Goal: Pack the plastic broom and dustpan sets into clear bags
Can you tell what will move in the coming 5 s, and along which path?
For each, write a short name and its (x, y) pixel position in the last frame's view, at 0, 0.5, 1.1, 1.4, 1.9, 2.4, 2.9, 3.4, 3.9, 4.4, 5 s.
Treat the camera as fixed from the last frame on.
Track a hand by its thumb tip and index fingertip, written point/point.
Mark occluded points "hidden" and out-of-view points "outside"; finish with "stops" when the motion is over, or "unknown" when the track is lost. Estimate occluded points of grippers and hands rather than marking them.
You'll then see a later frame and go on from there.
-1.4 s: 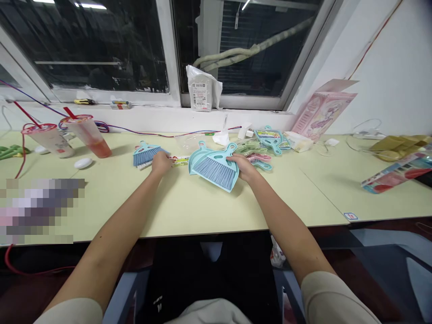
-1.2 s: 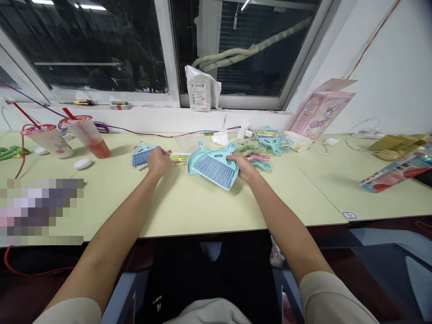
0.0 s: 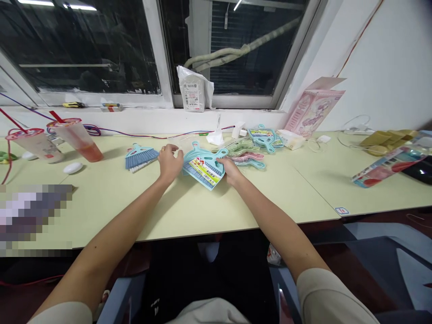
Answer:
light blue dustpan: (209, 169) (212, 167) (211, 166) (226, 150) (227, 150) (214, 160) (197, 168) (195, 169) (193, 165) (189, 162) (195, 167)
small blue hand broom: (209, 166) (212, 164) (212, 162) (226, 148) (227, 148) (214, 158) (196, 166) (195, 167) (193, 163) (189, 160) (195, 165)
yellow paper label: (205, 171) (209, 168) (208, 166) (224, 151) (228, 149) (213, 160) (192, 168) (188, 169) (185, 164) (180, 162) (187, 168)
clear plastic bag: (183, 142) (182, 144) (179, 142) (171, 133) (211, 176) (208, 182) (203, 188) (203, 188) (203, 188) (207, 189) (211, 188)
left hand: (179, 152)/(178, 149) (171, 140)/(165, 140) (164, 133)/(166, 130) (165, 141)/(166, 138) (194, 174)/(197, 174) (184, 183)/(185, 183) (183, 161)/(188, 161) (190, 166)/(183, 162) (177, 163)/(180, 159) (175, 161)/(175, 156) (181, 166)/(179, 162)
right hand: (215, 160)/(215, 158) (219, 157)/(220, 157) (220, 157)/(221, 156) (234, 145)/(234, 145) (237, 144)/(237, 142) (224, 153)/(223, 151) (208, 160)/(208, 159) (203, 165)/(205, 161) (217, 155)/(212, 160) (217, 175)/(222, 176) (217, 174)/(218, 175)

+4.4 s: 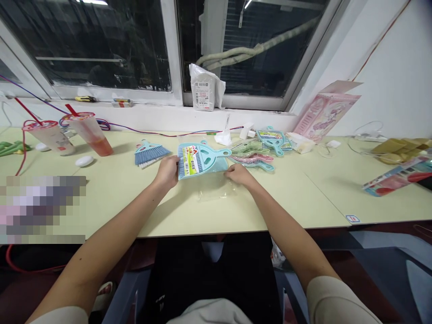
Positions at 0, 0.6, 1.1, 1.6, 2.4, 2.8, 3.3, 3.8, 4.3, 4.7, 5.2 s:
light blue dustpan: (198, 160) (205, 166) (196, 162) (194, 161) (194, 166) (197, 165) (197, 162) (201, 164) (208, 167) (211, 167) (212, 166)
small blue hand broom: (198, 158) (205, 164) (196, 161) (194, 160) (194, 165) (197, 164) (197, 160) (201, 163) (208, 165) (211, 166) (212, 165)
yellow paper label: (190, 160) (197, 166) (189, 162) (187, 162) (187, 166) (190, 166) (189, 162) (194, 164) (201, 166) (204, 168) (206, 166)
clear plastic bag: (216, 188) (220, 187) (244, 161) (243, 157) (243, 163) (239, 165) (233, 163) (223, 165) (222, 169) stops
left hand: (185, 159)/(185, 154) (191, 164)/(189, 159) (184, 160)/(183, 156) (182, 159)/(181, 156) (181, 162)/(182, 162) (184, 163)/(183, 161) (183, 160)/(182, 157) (188, 162)/(187, 160) (191, 164)/(192, 161) (194, 163)/(197, 163) (195, 163)/(197, 162)
right hand: (225, 174)/(230, 176) (225, 174)/(226, 174) (254, 156)/(257, 155) (258, 153)/(261, 154) (247, 158)/(257, 152) (246, 159)/(248, 154) (241, 163)/(241, 154) (238, 159)/(235, 155) (232, 162)/(228, 158) (233, 162)/(229, 159) (238, 159)/(232, 158)

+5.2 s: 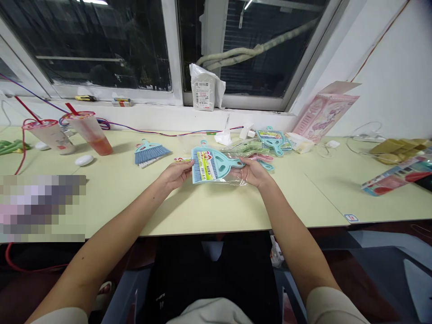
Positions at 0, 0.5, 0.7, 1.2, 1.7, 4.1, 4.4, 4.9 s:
light blue dustpan: (213, 166) (219, 165) (218, 165) (218, 172) (218, 188) (217, 199) stops
small blue hand broom: (213, 165) (219, 165) (218, 164) (218, 171) (218, 188) (217, 198) stops
yellow paper label: (207, 166) (213, 166) (211, 166) (211, 172) (213, 185) (217, 190) stops
clear plastic bag: (220, 169) (216, 169) (215, 169) (215, 174) (216, 190) (216, 202) stops
left hand: (195, 162)/(197, 161) (195, 162)/(191, 162) (197, 163)/(195, 164) (205, 177)/(200, 177) (201, 181)/(202, 180) unknown
right hand: (239, 158)/(232, 158) (243, 158)/(238, 159) (244, 158)/(240, 159) (245, 172)/(245, 172) (240, 201)/(241, 203) (229, 183)/(227, 189) (218, 191)/(210, 184) (222, 199)/(218, 186)

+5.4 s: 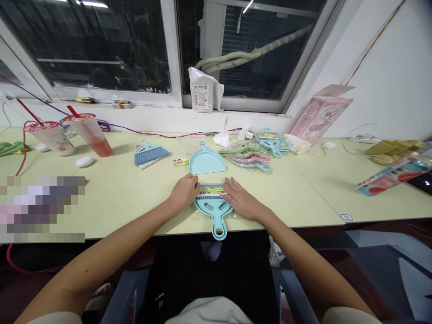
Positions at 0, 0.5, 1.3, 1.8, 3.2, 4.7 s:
light blue dustpan: (214, 202) (213, 201) (221, 191) (257, 188) (264, 189) (264, 189)
small blue hand broom: (213, 200) (213, 199) (220, 191) (257, 188) (263, 188) (263, 188)
yellow paper label: (212, 192) (211, 192) (218, 185) (251, 188) (258, 190) (258, 190)
clear plastic bag: (214, 203) (213, 203) (220, 194) (257, 190) (266, 190) (266, 190)
light blue dustpan: (207, 162) (207, 162) (207, 162) (207, 162) (206, 159) (204, 184)
small blue hand broom: (150, 152) (150, 152) (150, 152) (150, 152) (145, 143) (203, 181)
left hand: (196, 183)/(196, 188) (197, 184)/(193, 184) (201, 181)/(198, 184) (196, 171)/(193, 177) (134, 141)/(128, 136) (202, 170)/(201, 170)
right hand: (223, 196)/(221, 182) (222, 195)/(222, 181) (229, 213)/(230, 200) (282, 187)/(273, 184) (224, 155)/(224, 150) (204, 167)/(207, 172)

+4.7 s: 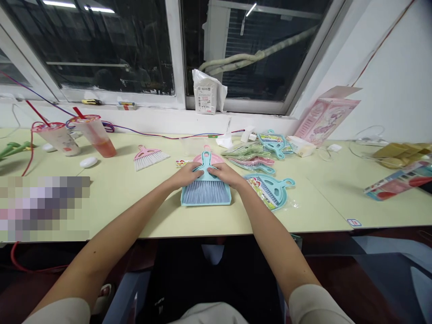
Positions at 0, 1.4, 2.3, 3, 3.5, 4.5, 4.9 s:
light blue dustpan: (207, 186) (212, 182) (215, 179) (213, 177) (209, 175) (213, 170) (214, 168)
small blue hand broom: (207, 183) (212, 178) (216, 175) (214, 174) (211, 171) (213, 167) (214, 165)
yellow paper label: (182, 163) (182, 162) (213, 180) (210, 179) (207, 176) (208, 171) (209, 168)
clear plastic bag: (192, 146) (192, 146) (192, 146) (192, 146) (198, 155) (213, 180) (210, 185)
left hand: (205, 171)/(204, 172) (179, 161)/(175, 159) (202, 168)/(201, 169) (193, 158)/(186, 158) unknown
right hand: (207, 169)/(210, 174) (217, 168)/(218, 169) stops

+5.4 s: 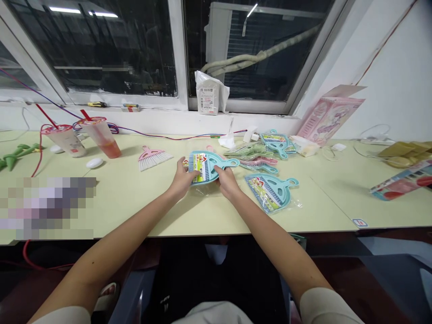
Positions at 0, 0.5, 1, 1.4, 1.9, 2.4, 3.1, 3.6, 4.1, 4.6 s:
light blue dustpan: (207, 167) (206, 168) (200, 162) (193, 161) (197, 164) (189, 161) (191, 162) (191, 162) (193, 164) (200, 165)
small blue hand broom: (207, 166) (205, 166) (199, 160) (193, 159) (197, 162) (189, 160) (191, 160) (191, 161) (193, 163) (200, 164)
yellow paper label: (200, 167) (198, 166) (192, 161) (187, 159) (190, 162) (182, 160) (184, 160) (185, 161) (186, 163) (193, 164)
clear plastic bag: (213, 187) (213, 187) (213, 187) (212, 183) (212, 185) (225, 162) (219, 162) (217, 166) (220, 164) (211, 170)
left hand: (201, 171)/(191, 157) (194, 165)/(192, 153) (184, 161)/(189, 157) (178, 160)/(183, 156) (183, 162)/(187, 158) (176, 160)/(179, 155) (177, 159)/(180, 154) (177, 160)/(179, 156) (179, 162)/(182, 158) (185, 163)/(189, 160)

